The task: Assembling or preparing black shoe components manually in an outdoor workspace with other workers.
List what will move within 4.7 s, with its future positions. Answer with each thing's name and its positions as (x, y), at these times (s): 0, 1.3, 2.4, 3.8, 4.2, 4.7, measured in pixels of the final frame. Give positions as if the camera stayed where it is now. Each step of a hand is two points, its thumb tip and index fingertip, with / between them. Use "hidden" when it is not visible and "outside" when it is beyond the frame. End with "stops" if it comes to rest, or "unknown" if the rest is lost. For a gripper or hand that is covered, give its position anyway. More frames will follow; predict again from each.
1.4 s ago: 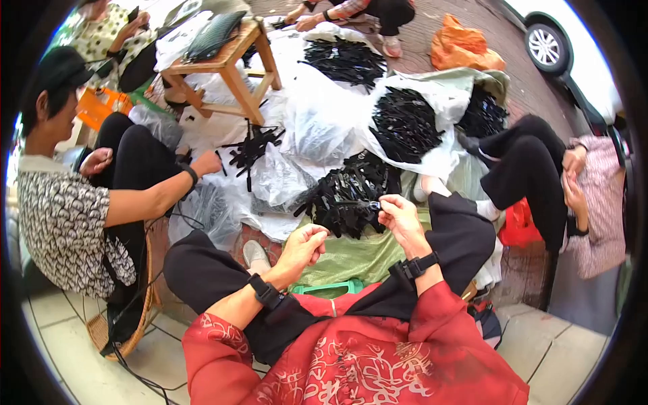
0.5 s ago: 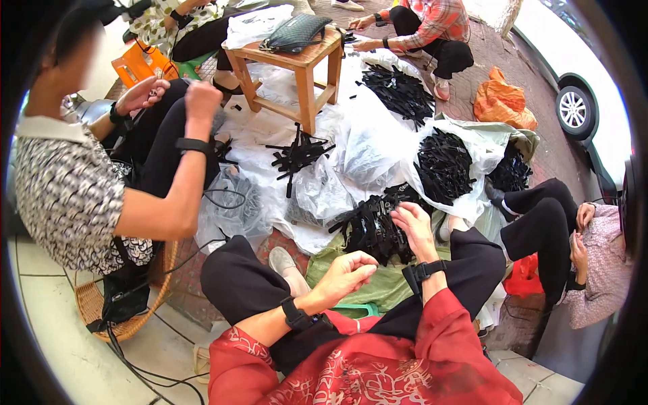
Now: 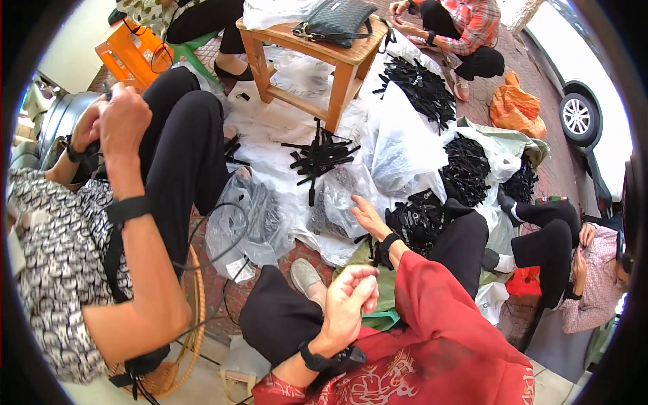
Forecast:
white plastic bag of black straps: (407, 150) (407, 150) (404, 147) (384, 170) stops
left hand: (372, 281)/(375, 273) (353, 263)/(356, 260) (365, 277)/(373, 279) (359, 274)/(364, 273) (362, 272)/(368, 272) (378, 266)/(383, 268)
right hand: (351, 209)/(350, 197) (353, 212)/(351, 208) (420, 154)/(434, 145) (375, 203)/(380, 184) (386, 196)/(390, 192) (388, 196)/(389, 196)

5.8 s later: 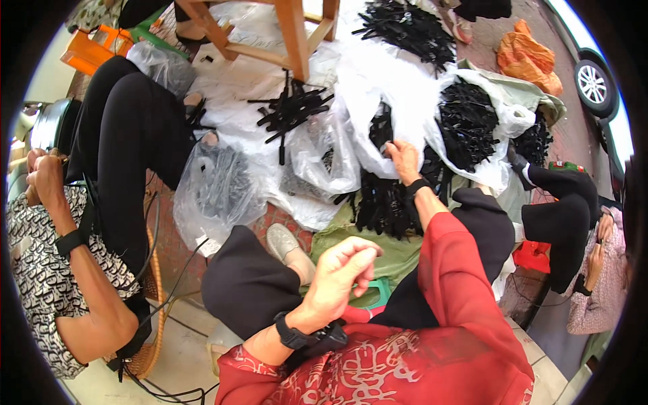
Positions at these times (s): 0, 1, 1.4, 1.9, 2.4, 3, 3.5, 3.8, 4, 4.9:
white plastic bag of black straps: (379, 119) (390, 130) stops
black strap: hidden (467, 228) (463, 231) (471, 223) (471, 257) (462, 259) (460, 263) stops
left hand: (369, 251)/(376, 253) (412, 247)/(414, 243) (447, 227)/(451, 221) (459, 233)/(465, 220) (442, 254)/(455, 231) (434, 241)/(439, 234) (440, 250)/(446, 241) (435, 248)/(439, 236) (438, 244)/(441, 234) (440, 244)/(446, 236)
right hand: (385, 145)/(389, 150) (482, 221)/(465, 216) (487, 215)/(471, 213) (486, 225)/(477, 207) (473, 270)/(470, 255) (467, 277)/(465, 265) (463, 280)/(460, 268) stops

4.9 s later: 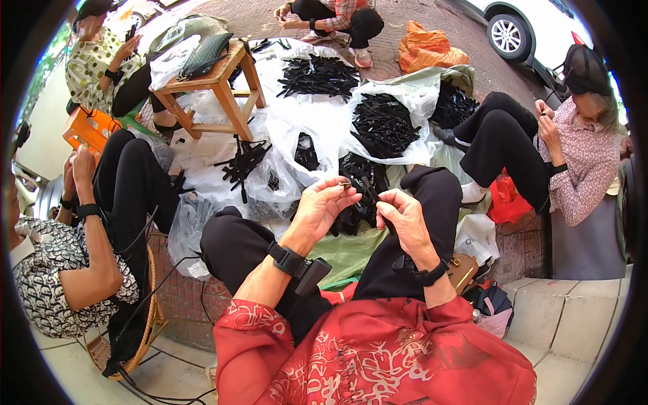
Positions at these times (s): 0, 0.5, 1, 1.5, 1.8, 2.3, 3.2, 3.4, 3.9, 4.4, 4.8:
black strap: (374, 197) (372, 197) (367, 193) (376, 189) (376, 193) (371, 206) (363, 194) (364, 192) (343, 203) (354, 194) (357, 195)
small metal buckle: (346, 184) (354, 186) (361, 194) (355, 191) (351, 189) (352, 198) (369, 190) (374, 188) (372, 183) (370, 177) (371, 175)
left hand: (340, 184)/(346, 179) (346, 192)/(349, 182) (354, 199)/(354, 186) (356, 201)/(359, 194) (345, 188)/(349, 184) (347, 195)/(349, 189) (341, 190)/(340, 188) (344, 191)/(343, 189) (351, 198)/(354, 192) (352, 200)/(355, 183) (352, 199)/(357, 192)
right hand: (380, 204)/(377, 202) (379, 202)/(376, 202) (364, 200)/(365, 195) (367, 196)/(369, 191) (375, 196)/(367, 195) (373, 207)/(369, 201) (398, 182)/(392, 182) (386, 183)/(383, 183) (397, 167)/(396, 166) (379, 181)/(374, 168) (377, 182)/(373, 168)

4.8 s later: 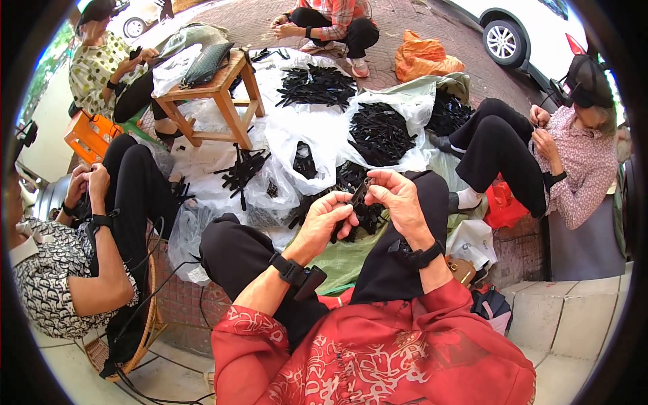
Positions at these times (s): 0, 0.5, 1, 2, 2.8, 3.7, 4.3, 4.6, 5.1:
black strap: (353, 201) (353, 205) (360, 214) (363, 203) (357, 193) (355, 191) (352, 197) (347, 189) (346, 198)
small metal buckle: (367, 182) (361, 193) (358, 206) hidden hidden (349, 200) stops
left hand: (348, 205)/(353, 199) (348, 206)/(354, 203) (347, 210)/(352, 210) (356, 213)/(360, 213) (351, 215)/(353, 209) (345, 209)/(344, 190) (347, 209)/(348, 193) (348, 206)/(341, 192) (341, 204)/(340, 196)
right hand: (373, 188)/(369, 175) (372, 192)/(362, 181) (369, 204)/(361, 198) (363, 214)/(355, 204) (363, 192)/(358, 196) (362, 189)/(373, 165) (360, 197)/(357, 192) (358, 199)/(357, 192) (352, 212)/(349, 199)

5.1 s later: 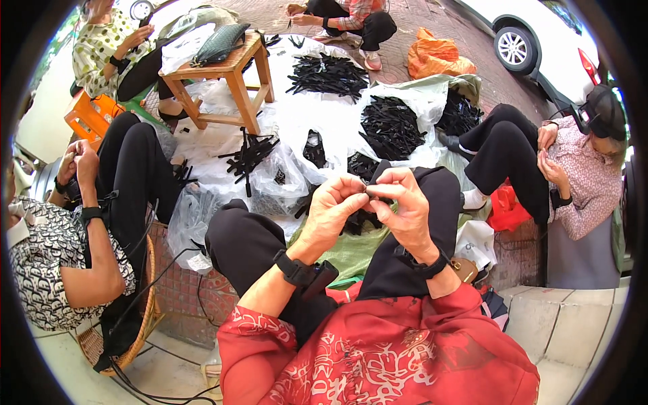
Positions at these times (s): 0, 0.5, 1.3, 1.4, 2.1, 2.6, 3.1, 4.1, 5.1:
black strap: (369, 190) (379, 197) (381, 192) (376, 189) (385, 202) (385, 211) (371, 199) (369, 194) (364, 194)
small metal buckle: (370, 194) (368, 198) (373, 192) (373, 194) (374, 207) (375, 215) (407, 186) (383, 189) (375, 189)
left hand: (363, 196)/(362, 187) (362, 200)/(362, 189) (371, 207)/(373, 192) (369, 206)/(372, 195) (368, 208)/(368, 207) (373, 217)/(373, 210) (365, 205)/(371, 193) (368, 201)/(368, 197) (359, 191)/(362, 191)
right hand: (374, 204)/(373, 191) (372, 209)/(371, 188) (375, 202)/(375, 186) (377, 202)/(377, 186) (377, 213)/(375, 199) (383, 221)/(381, 204) (406, 192)/(405, 178) (394, 184)/(386, 180) (381, 198)/(379, 182)

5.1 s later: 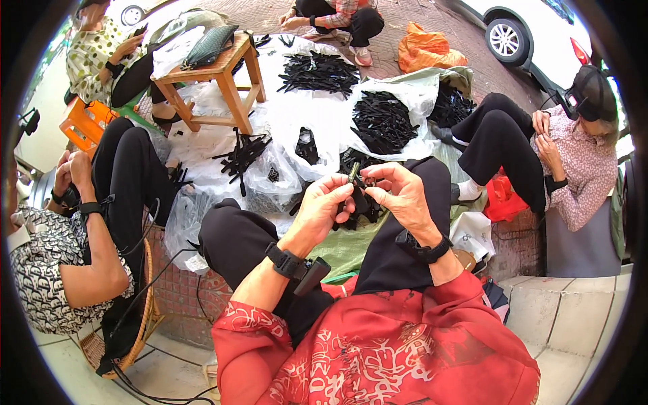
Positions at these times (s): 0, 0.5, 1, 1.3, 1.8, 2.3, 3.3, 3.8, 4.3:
black strap: (353, 186) (353, 200) (353, 200) (353, 204) (354, 202) (359, 205) (357, 206) (363, 198) (366, 193)
small metal buckle: (364, 181) (372, 178) (373, 178) (381, 171) (378, 174) (377, 176) (369, 187) (365, 192) (365, 191)
left hand: (349, 184)/(352, 183) (353, 190)/(352, 183) (351, 187)/(352, 182) (353, 191)/(353, 186) (353, 195)/(354, 188) (355, 199)/(358, 192) (359, 202)/(363, 192) (360, 204)/(363, 190) (360, 202)/(366, 201)
right hand: (370, 189)/(369, 174) (375, 182)/(371, 171) (382, 176)/(377, 172) (390, 169)/(382, 160) (387, 172)/(379, 164) (387, 175)/(379, 165) (377, 188)/(370, 179) (372, 197)/(365, 184) (374, 196)/(366, 180)

